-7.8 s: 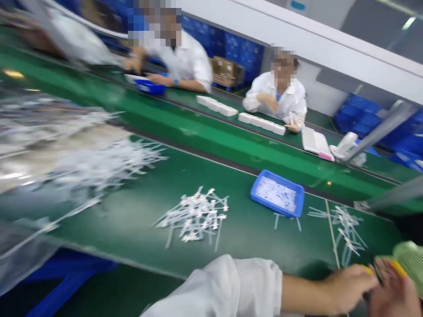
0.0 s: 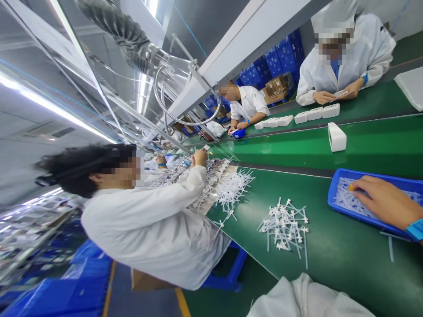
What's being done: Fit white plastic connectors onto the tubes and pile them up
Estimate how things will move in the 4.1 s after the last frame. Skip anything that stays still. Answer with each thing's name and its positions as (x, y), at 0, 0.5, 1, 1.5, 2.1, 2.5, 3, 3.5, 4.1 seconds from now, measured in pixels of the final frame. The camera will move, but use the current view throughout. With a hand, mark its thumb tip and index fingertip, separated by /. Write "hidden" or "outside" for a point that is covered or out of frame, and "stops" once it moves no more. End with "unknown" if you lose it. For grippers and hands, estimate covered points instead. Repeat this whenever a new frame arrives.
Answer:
translucent tube with white connector: hidden hidden hidden (279, 188) (365, 252) (397, 262) (403, 270) (398, 284) (400, 288)
short translucent tube: hidden hidden hidden hidden hidden hidden (374, 185) (401, 259) (403, 260)
right hand: (354, 191)/(350, 192) (355, 188)/(349, 189) (355, 177)/(349, 178) (358, 175)/(353, 174) (362, 183)/(354, 182) (357, 181)/(350, 180) (367, 184)/(362, 183) (406, 262)/(395, 256) (402, 263)/(392, 256)

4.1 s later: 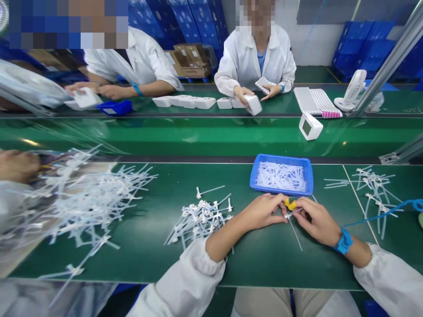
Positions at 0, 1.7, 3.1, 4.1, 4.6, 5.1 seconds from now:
left hand: (289, 224)/(287, 208) (281, 211)/(282, 201) (290, 217)/(290, 203) (288, 218)/(290, 204) (291, 225)/(289, 209) (292, 219)/(288, 210)
right hand: (295, 214)/(290, 212) (283, 215)/(284, 210) (288, 213)/(291, 221) (286, 215)/(291, 222) (292, 219)/(289, 217) (294, 216)/(291, 212)

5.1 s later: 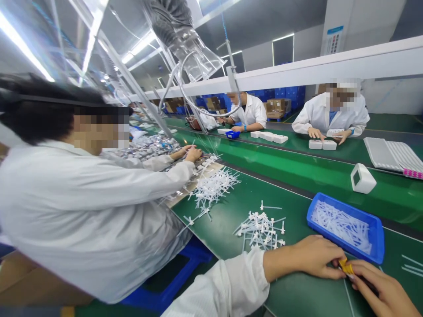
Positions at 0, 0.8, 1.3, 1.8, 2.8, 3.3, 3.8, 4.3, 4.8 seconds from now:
translucent tube with white connector: (348, 295) (345, 290) (355, 293) (352, 288) (349, 279) outside outside hidden hidden
short translucent tube: hidden (338, 260) (339, 259) (347, 254) (347, 249) outside hidden hidden hidden
left hand: (345, 281)/(340, 266) (347, 269)/(345, 268) (352, 268)/(345, 267) (347, 263)/(345, 263) (346, 259)/(341, 262) (352, 293)/(350, 282) (344, 270)/(348, 270) (339, 263)/(346, 262) (346, 273)/(352, 271)
right hand: (349, 277)/(344, 271) (377, 270)/(369, 264) (358, 275)/(351, 265) (353, 267)/(348, 264) (344, 260)/(345, 255) outside outside outside (359, 283)/(362, 275)

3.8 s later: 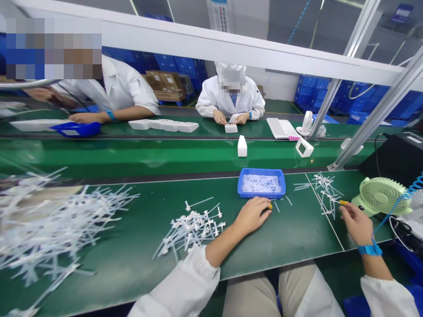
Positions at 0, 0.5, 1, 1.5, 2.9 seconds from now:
left hand: (270, 212)/(272, 210) (267, 210)/(270, 206) (271, 212)/(274, 209) (206, 205)/(205, 197) (277, 233)/(266, 228)
right hand: (341, 207)/(341, 205) (321, 207)/(318, 205) (278, 212)/(279, 207) (277, 213)/(273, 211) (274, 229)/(270, 226)

